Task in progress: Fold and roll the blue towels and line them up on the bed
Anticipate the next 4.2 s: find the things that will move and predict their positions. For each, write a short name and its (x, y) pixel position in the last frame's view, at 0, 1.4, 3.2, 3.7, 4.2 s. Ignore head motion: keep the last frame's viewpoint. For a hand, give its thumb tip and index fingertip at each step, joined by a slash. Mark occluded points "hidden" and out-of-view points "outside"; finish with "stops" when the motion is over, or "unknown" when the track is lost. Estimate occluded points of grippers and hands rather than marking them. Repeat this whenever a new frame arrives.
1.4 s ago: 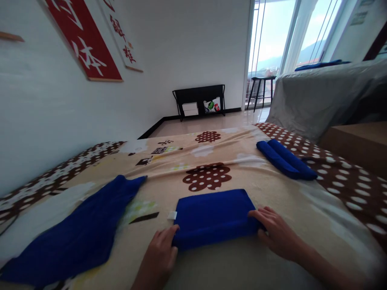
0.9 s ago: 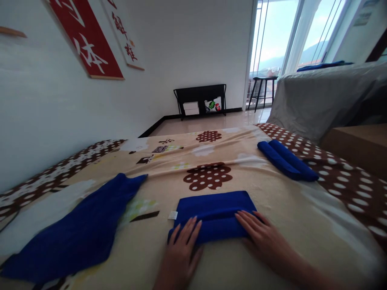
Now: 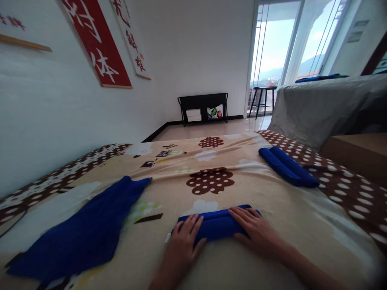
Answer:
blue towel: (216, 224) (219, 220) (313, 175) (294, 164) (284, 158)
blue towel: (86, 230) (86, 230) (86, 230) (86, 230) (113, 214)
right hand: (236, 234)/(227, 212) (242, 221)/(234, 204) (316, 131)/(310, 133) unknown

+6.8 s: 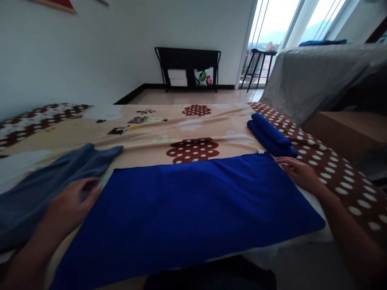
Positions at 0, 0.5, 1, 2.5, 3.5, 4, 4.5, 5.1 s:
blue towel: (190, 213) (201, 210) (193, 199) (195, 197) (190, 193) (190, 192) (192, 193) (195, 196)
left hand: (109, 180)/(108, 174) (123, 167)/(120, 169) (124, 158)/(122, 158) (192, 166)/(192, 155) unknown
right hand: (283, 167)/(277, 164) (262, 152)/(261, 152) (254, 144)/(253, 143) (206, 165)/(201, 155) (282, 202)/(278, 183) (209, 196)/(203, 181) (260, 190)/(258, 173) (252, 152)/(252, 144)

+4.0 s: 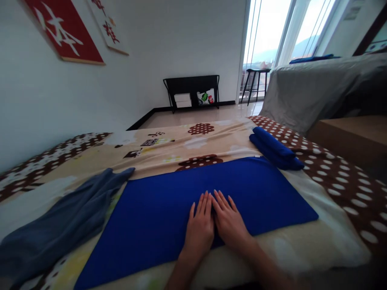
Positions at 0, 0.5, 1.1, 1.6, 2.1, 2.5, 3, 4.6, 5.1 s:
blue towel: (200, 209) (200, 210) (203, 210) (202, 209) (210, 204) (210, 194) (203, 152) (209, 212) (211, 209)
left hand: (207, 215)/(210, 197) (143, 226)/(141, 205) (137, 189)/(134, 182) (181, 176)/(181, 172) (203, 167)/(200, 164) (197, 144)/(195, 145) (63, 60)/(52, 57) unknown
right hand: (218, 213)/(211, 197) (269, 204)/(265, 186) (257, 165)/(257, 156) (233, 223)/(224, 202) (218, 243)/(213, 239) (241, 221)/(229, 216) (343, 46)/(320, 56) (274, 238)/(271, 226) (219, 235)/(210, 216)

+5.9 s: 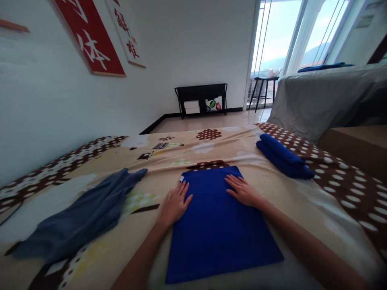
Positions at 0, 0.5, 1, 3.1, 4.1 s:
blue towel: (216, 222) (216, 214) (220, 222) (215, 212) (217, 212)
left hand: (192, 196)/(191, 184) (199, 182)/(200, 173) (202, 199)/(206, 185) (189, 260)/(196, 246) (172, 270)/(181, 257)
right hand: (227, 190)/(225, 179) (219, 181)/(217, 172) (224, 194)/(223, 180) (267, 244)/(264, 239) (278, 253)/(265, 237)

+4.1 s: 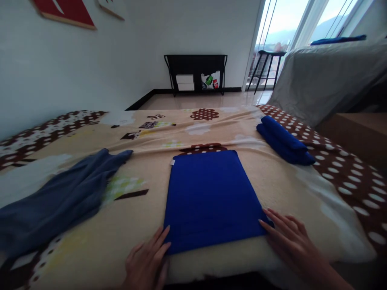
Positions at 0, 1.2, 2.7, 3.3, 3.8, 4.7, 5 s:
left hand: (161, 256)/(172, 244) (176, 247)/(181, 227) (171, 244)/(183, 229) (183, 238)/(192, 222) (177, 233)/(183, 214) (167, 239)/(180, 226) (165, 236)/(177, 226)
right hand: (272, 237)/(261, 222) (257, 232)/(249, 213) (261, 226)/(252, 217) (250, 227)/(238, 218) (243, 221)/(237, 206) (262, 226)/(248, 218) (263, 224)/(248, 215)

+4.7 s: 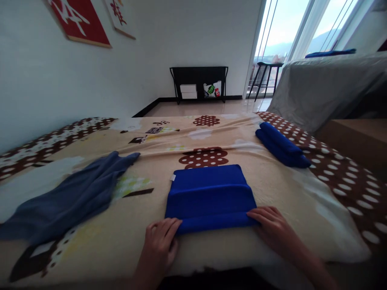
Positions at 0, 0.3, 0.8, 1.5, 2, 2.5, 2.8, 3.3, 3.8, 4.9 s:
blue towel: (210, 199) (210, 204) (210, 201) (211, 201) (208, 203) (207, 201) (207, 201) (207, 201) (207, 200) (208, 207)
left hand: (171, 234)/(183, 222) (169, 232)/(180, 223) (185, 223)/(188, 207) (167, 219)/(172, 207) (174, 188)/(179, 181) (175, 177)/(174, 178) (174, 174)/(173, 176) (176, 175)/(175, 177) (197, 192)/(203, 177) (168, 229)/(181, 215)
right hand: (260, 225)/(247, 217) (260, 222)/(247, 214) (245, 216)/(242, 198) (253, 205)/(250, 193) (241, 186)/(235, 180) (237, 168)/(236, 169) (237, 168)/(237, 169) (237, 168)/(236, 170) (216, 193)/(209, 177) (251, 213)/(238, 206)

